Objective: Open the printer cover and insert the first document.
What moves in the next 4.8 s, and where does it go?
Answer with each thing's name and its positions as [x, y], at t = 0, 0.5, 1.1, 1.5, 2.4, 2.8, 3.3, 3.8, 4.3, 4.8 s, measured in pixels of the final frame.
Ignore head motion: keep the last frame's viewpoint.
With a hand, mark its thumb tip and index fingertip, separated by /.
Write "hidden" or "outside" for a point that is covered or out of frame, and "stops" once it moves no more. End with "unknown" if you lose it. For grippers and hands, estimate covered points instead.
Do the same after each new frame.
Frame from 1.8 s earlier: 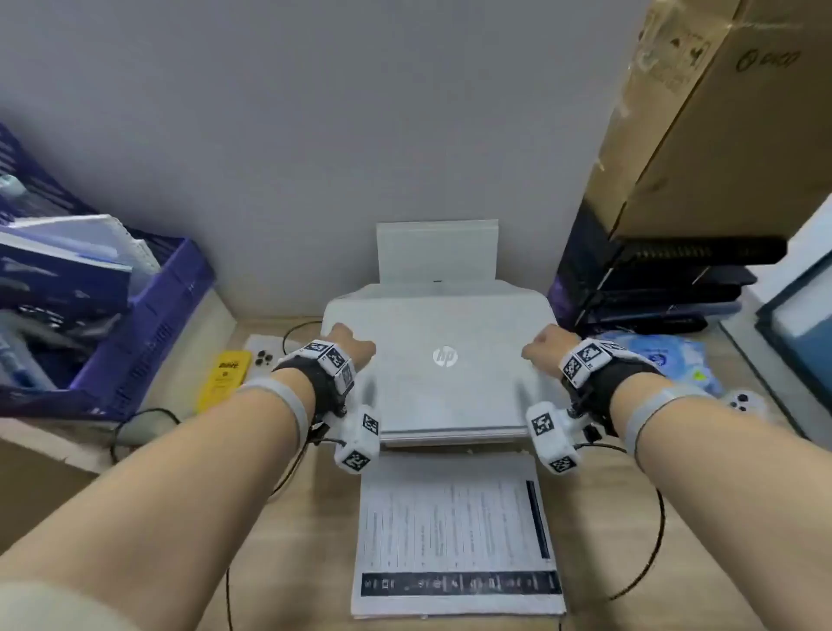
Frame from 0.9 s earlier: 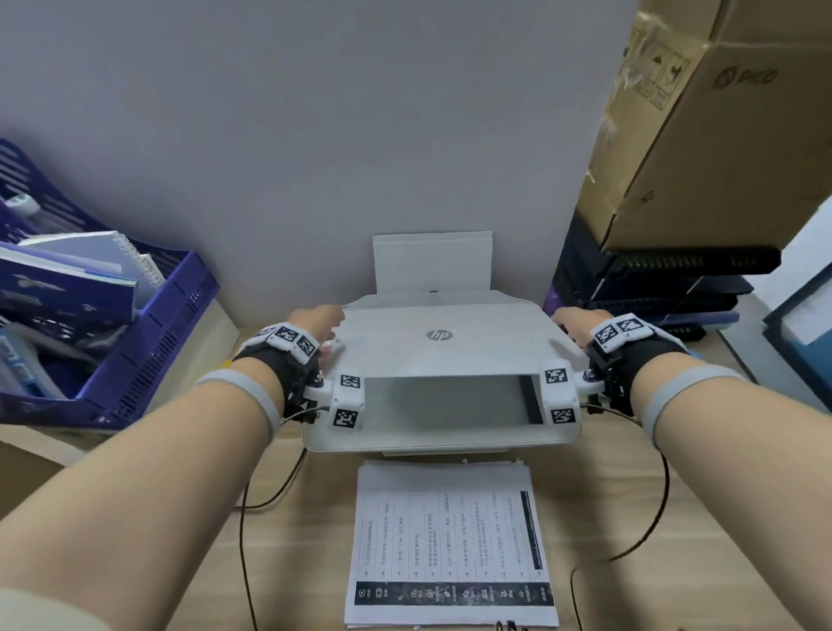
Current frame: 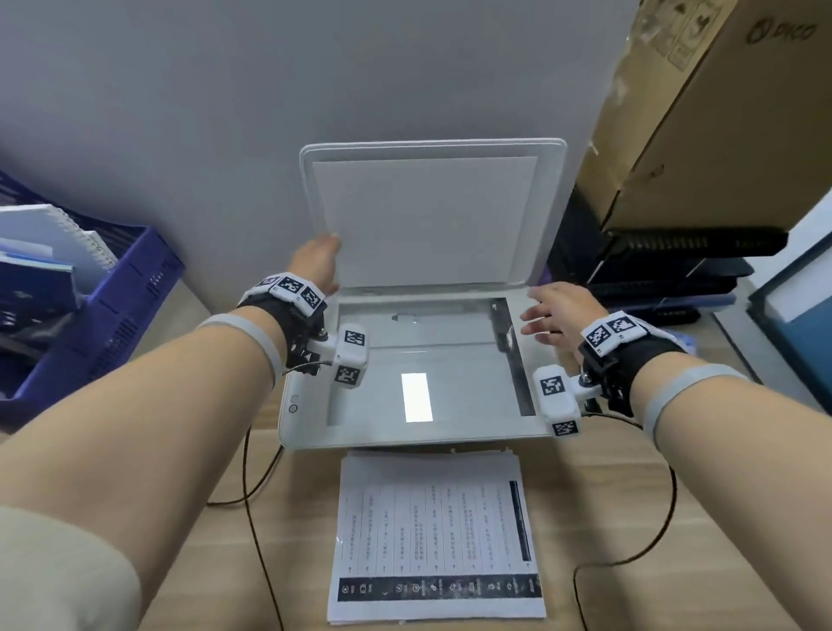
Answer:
white printer cover: [432, 216] [431, 213] [431, 213] [431, 213] [431, 213] [431, 213] [431, 213] [431, 213] [432, 237] [416, 350]
printed sheet with two black stripes: [434, 531] [434, 531] [434, 531] [443, 553] [469, 482] [442, 397] [428, 368] [429, 367] [421, 378] [421, 378]
left hand: [338, 239]/[337, 240] [371, 417]/[374, 438] [379, 561]/[351, 537] [352, 600]/[332, 571] [372, 534]/[328, 496] [358, 419]/[361, 394] [369, 390]/[369, 380] [351, 297]/[314, 257] [333, 261]/[323, 250] [272, 385]/[293, 360]
right hand: [530, 293]/[526, 300] [482, 473]/[481, 482] [526, 563]/[537, 559] [532, 588]/[537, 560] [596, 509]/[607, 490] [536, 424]/[533, 392] [491, 396]/[512, 367] [473, 354]/[505, 322] [434, 302]/[453, 241] [401, 412]/[399, 390]

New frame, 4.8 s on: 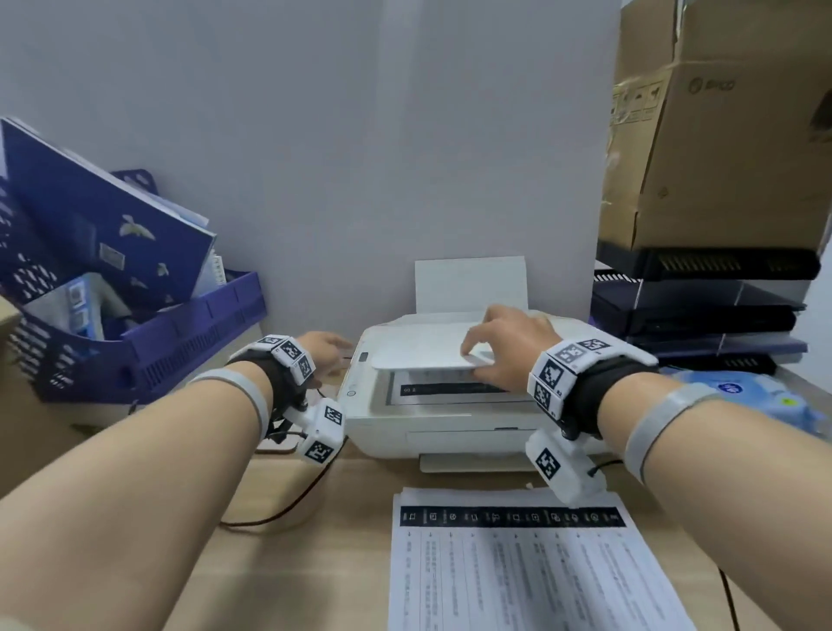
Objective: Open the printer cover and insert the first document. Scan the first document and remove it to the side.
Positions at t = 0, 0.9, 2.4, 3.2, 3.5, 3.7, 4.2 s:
white printer cover: [474, 341] [493, 359] [493, 359] [494, 352] [497, 331] [509, 292] [486, 252]
printed sheet with two black stripes: [449, 385] [449, 385] [449, 385] [449, 385] [449, 385] [449, 385] [490, 365]
left hand: [336, 363]/[357, 348] [343, 388]/[363, 373] [428, 344]/[417, 347] [395, 345]/[381, 344] [396, 306]/[388, 322] [386, 244]/[377, 259] [426, 260]/[391, 230]
right hand: [466, 370]/[462, 353] [425, 385]/[424, 372] [553, 366]/[570, 352] [615, 349]/[629, 353] [633, 310]/[633, 316] [656, 284]/[660, 287] [549, 354]/[593, 336]

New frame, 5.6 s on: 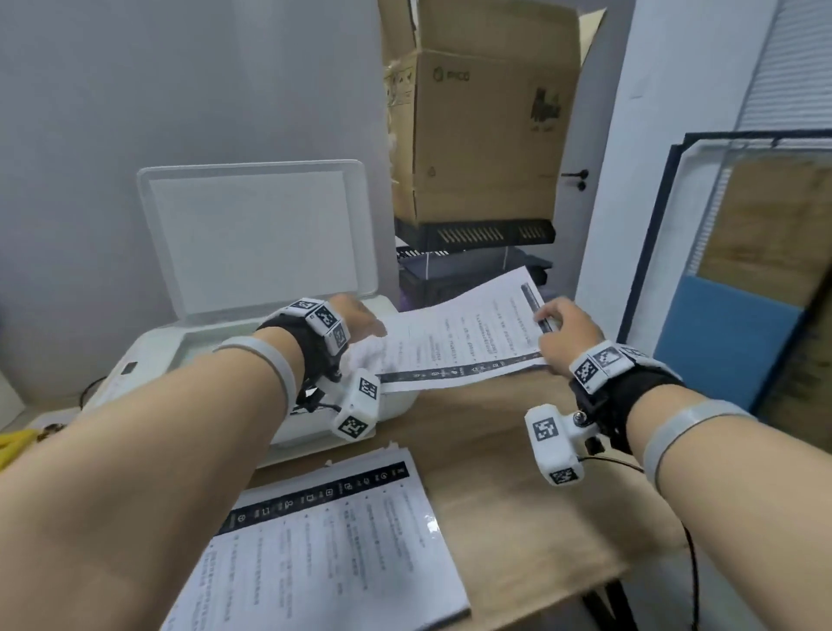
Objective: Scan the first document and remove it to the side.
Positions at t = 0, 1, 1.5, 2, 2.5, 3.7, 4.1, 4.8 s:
printed sheet with two black stripes: [455, 338] [595, 444] [481, 409] stops
printed sheet with black header: [318, 553] [318, 553] [315, 528] [320, 527] [315, 513] [282, 353] [288, 355] [272, 353]
left hand: [387, 328]/[380, 327] [428, 438]/[432, 436] [215, 609]/[152, 573] [201, 620]/[160, 618] [168, 585]/[158, 615] [189, 356]/[190, 356] [183, 355]/[193, 354] [171, 249]/[158, 243]
right hand: [556, 341]/[537, 323] [503, 460]/[504, 463] [417, 506]/[426, 504] [411, 517]/[415, 500] [411, 484]/[405, 499] [353, 356]/[365, 347] [338, 350]/[353, 344] [250, 241]/[253, 194]

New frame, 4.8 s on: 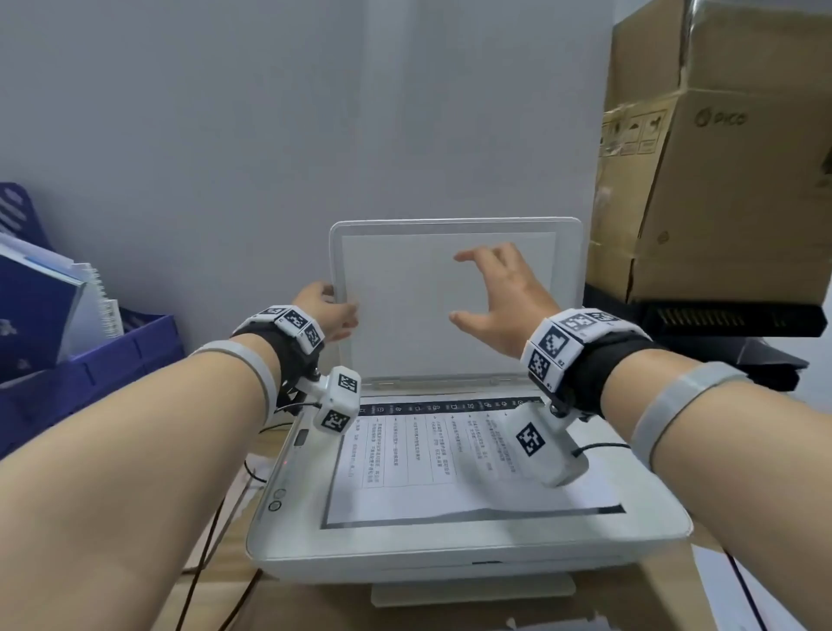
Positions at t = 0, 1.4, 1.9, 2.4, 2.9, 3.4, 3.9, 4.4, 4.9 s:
white printer cover: [452, 302] [476, 476] [476, 476] [476, 476] [476, 476] [476, 476] [476, 476] [476, 476] [466, 455]
left hand: [353, 308]/[338, 298] [273, 491]/[294, 473] [273, 498]/[299, 478] [263, 494]/[275, 465] [268, 500]/[290, 465] [260, 488]/[294, 463] [258, 483]/[289, 462] [266, 483]/[290, 466] unknown
right hand: [451, 315]/[459, 259] [388, 488]/[393, 450] [388, 488]/[393, 450] [388, 490]/[393, 453] [391, 491]/[395, 453] [390, 491]/[395, 451] [400, 491]/[400, 465] [470, 497]/[461, 475] [598, 481]/[601, 445]

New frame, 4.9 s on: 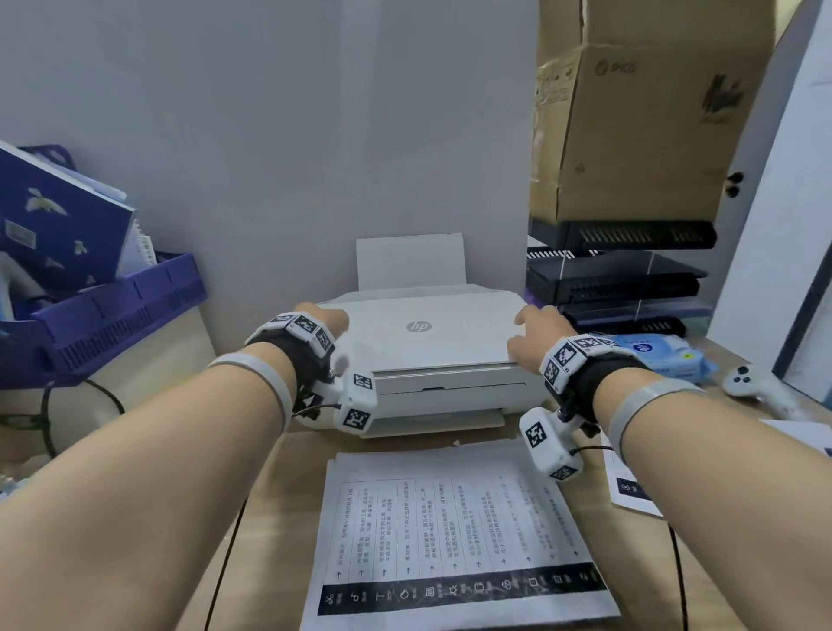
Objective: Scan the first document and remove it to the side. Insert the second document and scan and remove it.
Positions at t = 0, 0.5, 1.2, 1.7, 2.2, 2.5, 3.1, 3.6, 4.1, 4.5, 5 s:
white printer cover: [421, 328] [422, 283] [415, 227] stops
printed sheet with black header: hidden [430, 335] [418, 342] [418, 347] [453, 336] [471, 337] [589, 336] [712, 432] [673, 456] [661, 478] [661, 478]
right hand: [515, 340]/[522, 320] [556, 251]/[559, 275] [484, 318]/[490, 322] [486, 321]/[493, 323] [537, 329]/[547, 332] [544, 343]/[559, 357] [693, 359]/[690, 355] outside [752, 443]/[745, 445] [575, 488]/[577, 497] [538, 513]/[559, 506]

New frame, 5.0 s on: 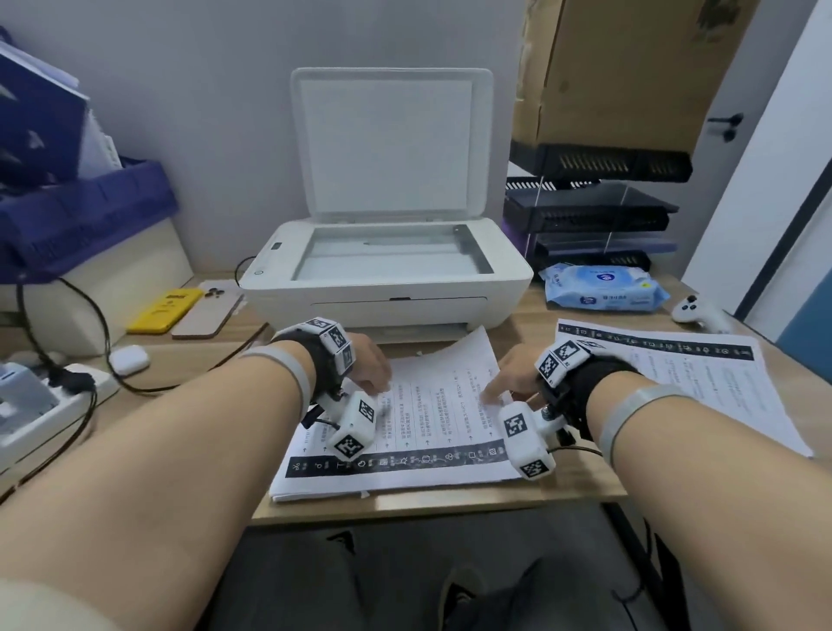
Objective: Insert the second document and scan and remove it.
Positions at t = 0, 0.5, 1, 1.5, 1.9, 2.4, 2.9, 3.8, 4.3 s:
white printer cover: [393, 143] [393, 143] [393, 143] [393, 143] [393, 143] [394, 140] [396, 176] [399, 242] [399, 242]
printed sheet with black header: [413, 416] [428, 324] [392, 224] [390, 244] [376, 234] [376, 234] [376, 234] hidden hidden
left hand: [387, 381]/[390, 373] [349, 346]/[319, 355] [307, 246]/[291, 225] [321, 264]/[320, 253] [312, 202]/[303, 194] [315, 176]/[298, 156] [270, 218]/[277, 204] [250, 261]/[272, 250] [248, 255]/[250, 235]
right hand: [485, 405]/[503, 399] [509, 307]/[503, 307] [471, 238]/[476, 208] [458, 269]/[456, 258] [434, 206]/[423, 198] [396, 154]/[389, 106] [343, 173]/[341, 151] [341, 260]/[340, 248] [341, 261]/[340, 248]

